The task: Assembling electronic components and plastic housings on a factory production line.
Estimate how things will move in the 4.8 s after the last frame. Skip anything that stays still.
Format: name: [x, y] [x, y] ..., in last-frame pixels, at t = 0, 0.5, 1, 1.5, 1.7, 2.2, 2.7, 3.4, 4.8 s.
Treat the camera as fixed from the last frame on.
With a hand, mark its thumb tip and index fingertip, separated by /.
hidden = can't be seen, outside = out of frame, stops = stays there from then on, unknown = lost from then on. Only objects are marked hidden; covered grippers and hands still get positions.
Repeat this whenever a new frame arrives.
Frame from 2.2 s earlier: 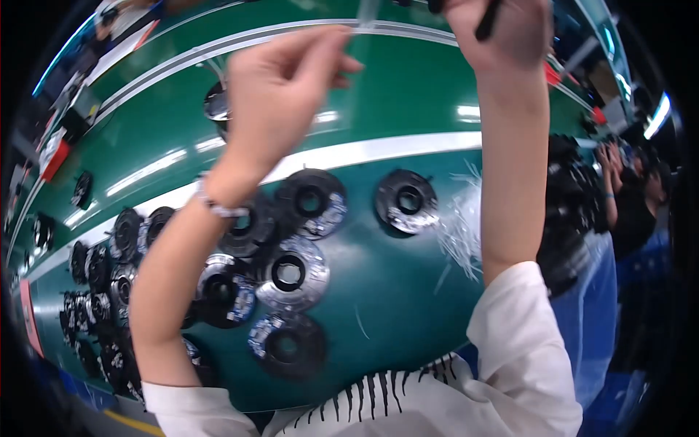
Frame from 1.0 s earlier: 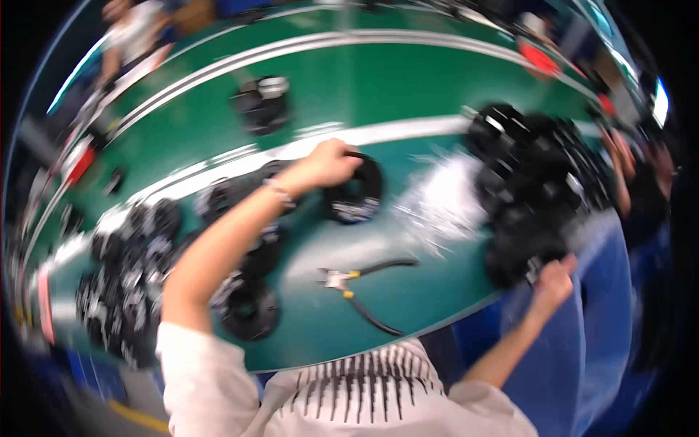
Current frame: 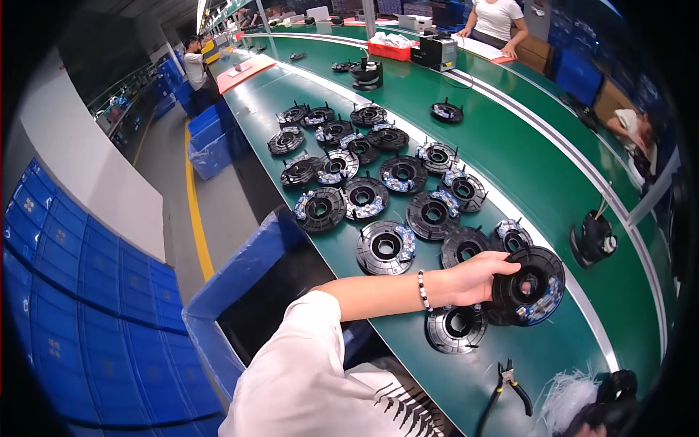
black disc with blue circuit board: [528, 286] [522, 266] [517, 268] [506, 276] [505, 284] [501, 272] [497, 288] [539, 296] [571, 346]
black plastic housing ring: [526, 406] [511, 360] [534, 344] [508, 277] [511, 286] [497, 275] [488, 290] [527, 293] [559, 334]
left hand: [519, 264]/[530, 266] [498, 266]/[515, 250] [492, 285]/[510, 257] [484, 220]/[522, 250] [499, 243]/[523, 267] [480, 215]/[521, 253] [486, 224]/[515, 262] [528, 232]/[547, 266] [581, 307]/[580, 300]
right hand: [589, 420]/[589, 427] [492, 397]/[513, 377] [507, 370]/[564, 324] [477, 305]/[546, 254] [495, 314]/[549, 261] [471, 311]/[535, 244] unknown

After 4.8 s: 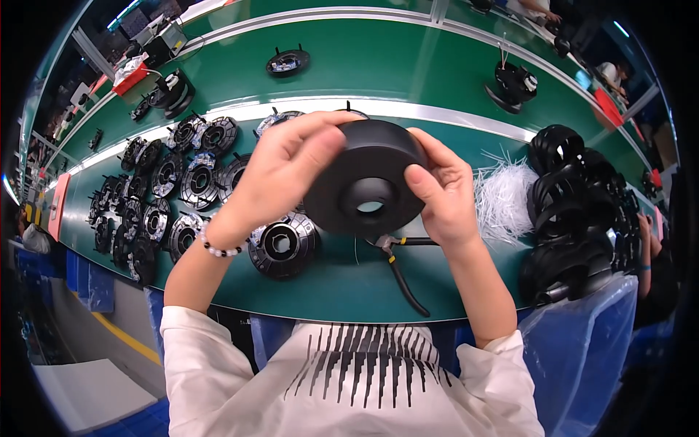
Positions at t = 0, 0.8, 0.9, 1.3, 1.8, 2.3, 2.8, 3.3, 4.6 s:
black disc with blue circuit board: [367, 186] [445, 156] [451, 160] [475, 179] [488, 181] [471, 128] [524, 144] [587, 169] [408, 109]
black plastic housing ring: [366, 177] [441, 148] [449, 153] [475, 175] [486, 173] [467, 137] [519, 154] [587, 179] [408, 109]
left hand: [341, 130]/[360, 121] [408, 183]/[414, 139] [402, 206]/[424, 159] [399, 218]/[437, 162] [430, 174]/[437, 140] [408, 95]/[417, 110] [438, 112]/[454, 134] [455, 221]/[472, 142] [396, 67]/[386, 92]
right hand: [403, 172]/[399, 131] [482, 170]/[456, 130] [461, 191]/[460, 126] [447, 207]/[476, 154] [470, 142]/[466, 120] [481, 148]/[440, 160] [479, 186]/[491, 168] [447, 224]/[509, 180] [477, 210]/[514, 174]

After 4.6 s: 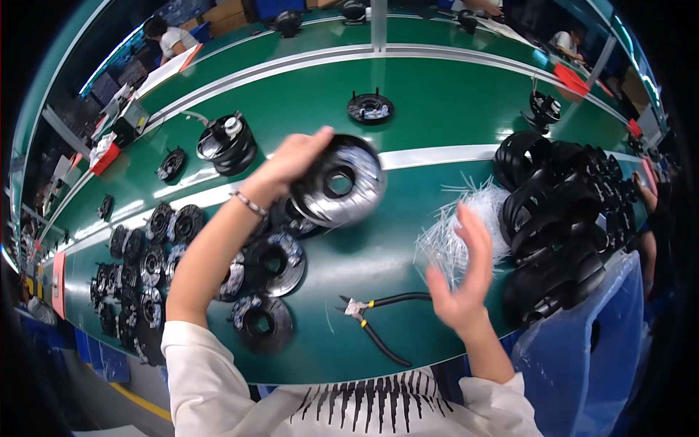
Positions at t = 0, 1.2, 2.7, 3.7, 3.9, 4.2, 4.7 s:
cutting pliers with black and yellow handles: [367, 312] [367, 312] [384, 316] [331, 82] [339, 85] [350, 43] [365, 311]
black disc with blue circuit board: [339, 181] [338, 111] stops
black plastic housing ring: [339, 181] [338, 111] stops
black disc with blue circuit board: [370, 108] [408, 94] [242, 323] [260, 338] [262, 336] [259, 343] [242, 315]
black plastic housing ring: hidden [536, 286] [365, 221] stops
left hand: [330, 127]/[330, 151] [400, 86]/[396, 76] [230, 320]/[246, 297] [250, 332]/[269, 317] [253, 331]/[270, 316] [250, 338]/[268, 321] [226, 320]/[234, 284]
right hand: [430, 265]/[464, 218] [515, 324]/[517, 317] [426, 318]/[412, 293] [334, 69]/[332, 69] [350, 70]/[346, 71] [372, 37]/[356, 30] [375, 329]/[375, 295]

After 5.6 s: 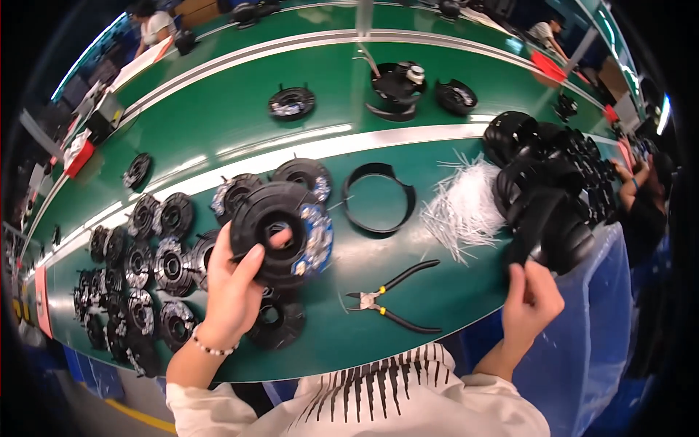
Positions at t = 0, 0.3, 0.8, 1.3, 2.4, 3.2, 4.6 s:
black disc with blue circuit board: [280, 235] [291, 209] [289, 214] [312, 223] [314, 258] [316, 269] [317, 108]
black plastic housing ring: [537, 234] [404, 259] [392, 266] [373, 247] [316, 265] [316, 271] [317, 108]
left hand: [261, 246]/[254, 211] [268, 228]/[252, 195] [277, 238]/[257, 203] [297, 255]/[270, 214] [248, 229]/[309, 223] [240, 225]/[310, 229] [398, 72]/[382, 63]
right hand: [515, 267]/[523, 262] [428, 300]/[435, 285] [382, 307]/[387, 233] [368, 304]/[406, 194] [320, 327]/[324, 214] [322, 331]/[302, 220] [505, 282]/[513, 277]

